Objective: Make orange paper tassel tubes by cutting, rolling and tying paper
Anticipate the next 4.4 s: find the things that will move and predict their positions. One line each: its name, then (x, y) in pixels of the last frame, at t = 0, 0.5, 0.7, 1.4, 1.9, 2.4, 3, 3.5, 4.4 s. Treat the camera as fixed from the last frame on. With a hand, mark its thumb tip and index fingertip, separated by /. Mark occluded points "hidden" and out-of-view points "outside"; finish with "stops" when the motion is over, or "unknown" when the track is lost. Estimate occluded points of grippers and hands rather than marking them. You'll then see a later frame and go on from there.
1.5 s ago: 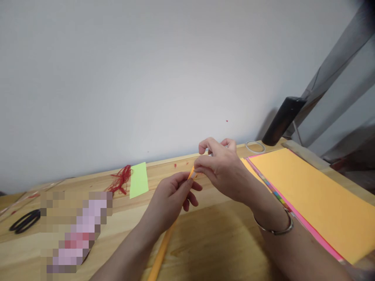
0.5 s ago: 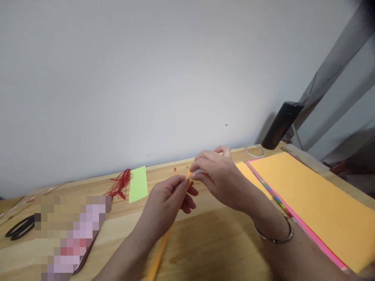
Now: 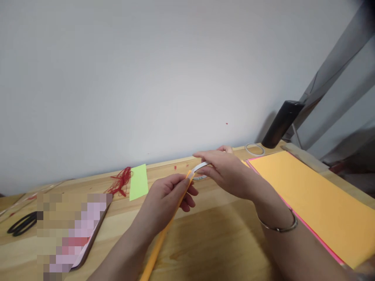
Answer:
rolled orange paper tube: (162, 234) (171, 229) (170, 230) (186, 176) (157, 244) (155, 241) (170, 224) (174, 222) (162, 218)
thin roll of white double-sided tape: (205, 169) (201, 167) (201, 166) (202, 163) (201, 163) (196, 172) (202, 154) (199, 161) (189, 164)
left hand: (193, 178)/(197, 192) (194, 178)/(197, 187) (195, 177)/(197, 187) (187, 175)/(189, 194) (185, 175)/(187, 190) (178, 171)/(179, 183) (187, 173)/(188, 174) (189, 171)/(200, 178) (173, 166)/(180, 172)
right hand: (199, 167)/(193, 161) (198, 169)/(209, 181) (198, 170)/(210, 181) (197, 172)/(207, 183) (201, 176)/(201, 187) (191, 197)/(198, 207) (196, 161)/(197, 155) (193, 169)/(200, 165) (192, 165)/(193, 176)

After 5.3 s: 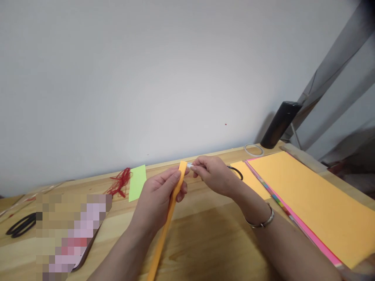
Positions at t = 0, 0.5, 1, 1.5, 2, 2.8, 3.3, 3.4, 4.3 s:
rolled orange paper tube: (167, 222) (166, 218) (164, 223) (165, 230) (166, 230) (168, 231) (164, 231) (164, 232) (161, 238)
thin roll of white double-sided tape: (193, 167) (197, 162) hidden hidden hidden hidden (202, 172) (203, 172) (209, 171)
left hand: (182, 172)/(191, 169) (176, 169)/(185, 167) (184, 171)/(189, 173) (188, 174)/(194, 172) (191, 176)/(196, 174) (195, 177)/(199, 179) (196, 180)/(198, 191) (194, 180)/(197, 191) (197, 182)/(199, 194)
right hand: (194, 165)/(194, 173) (202, 157)/(200, 163) (204, 161)/(202, 168) (200, 167)/(201, 173) (199, 167)/(202, 173) (200, 168)/(202, 174) (197, 173)/(199, 176) (196, 175)/(196, 173) (203, 170)/(207, 174)

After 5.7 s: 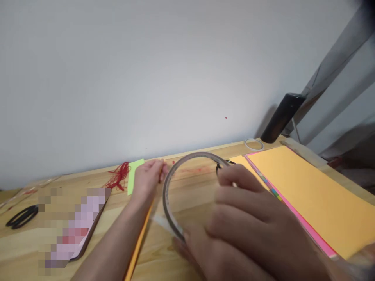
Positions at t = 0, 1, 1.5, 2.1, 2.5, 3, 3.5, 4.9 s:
rolled orange paper tube: (144, 226) (172, 212) (172, 215) (169, 207) (170, 208) (173, 208) (169, 219) (168, 222)
left hand: (168, 163)/(169, 170) (189, 169)/(187, 157) (192, 172)/(198, 179) (180, 165)/(184, 160) (182, 166)/(184, 162) (184, 167)/(185, 162) (181, 168)/(183, 163) (181, 168)/(184, 161)
right hand: (194, 192)/(202, 209) (181, 162)/(189, 172) (183, 160)/(194, 169) (188, 158)/(182, 162) (186, 162)/(182, 164) (187, 164)/(183, 165) (187, 165)/(183, 169) (188, 165)/(184, 170)

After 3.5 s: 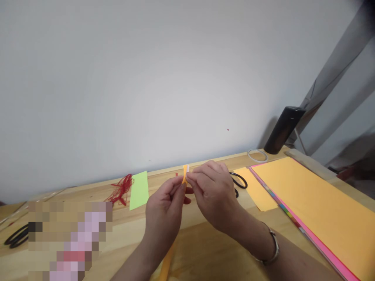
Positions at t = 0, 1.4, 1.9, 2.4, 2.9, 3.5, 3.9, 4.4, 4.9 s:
rolled orange paper tube: (174, 238) (173, 242) (173, 241) (177, 228) (178, 228) (177, 229) stops
left hand: (187, 182)/(188, 177) (187, 183)/(189, 175) (188, 183)/(189, 176) (190, 183)/(192, 177) (190, 184)/(193, 180) (191, 182)/(194, 180) (190, 181)/(193, 183) stops

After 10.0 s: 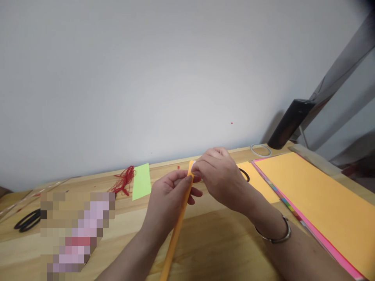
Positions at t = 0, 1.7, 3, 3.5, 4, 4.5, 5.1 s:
rolled orange paper tube: (179, 222) (187, 222) (153, 216) (168, 216) stops
thin gold string: hidden hidden (194, 157) (205, 161) (204, 173) (208, 164) hidden
left hand: (194, 175)/(197, 177) (201, 188)/(208, 193) (172, 163)/(176, 161) (192, 174)/(195, 172) (192, 174)/(197, 166) (192, 174)/(196, 175) (193, 174)/(197, 174)
right hand: (199, 170)/(199, 178) (139, 191)/(140, 191) (199, 152)/(201, 155) (216, 155)/(217, 158) (209, 164)/(211, 169) (230, 156)/(226, 158) (199, 177)/(184, 172)

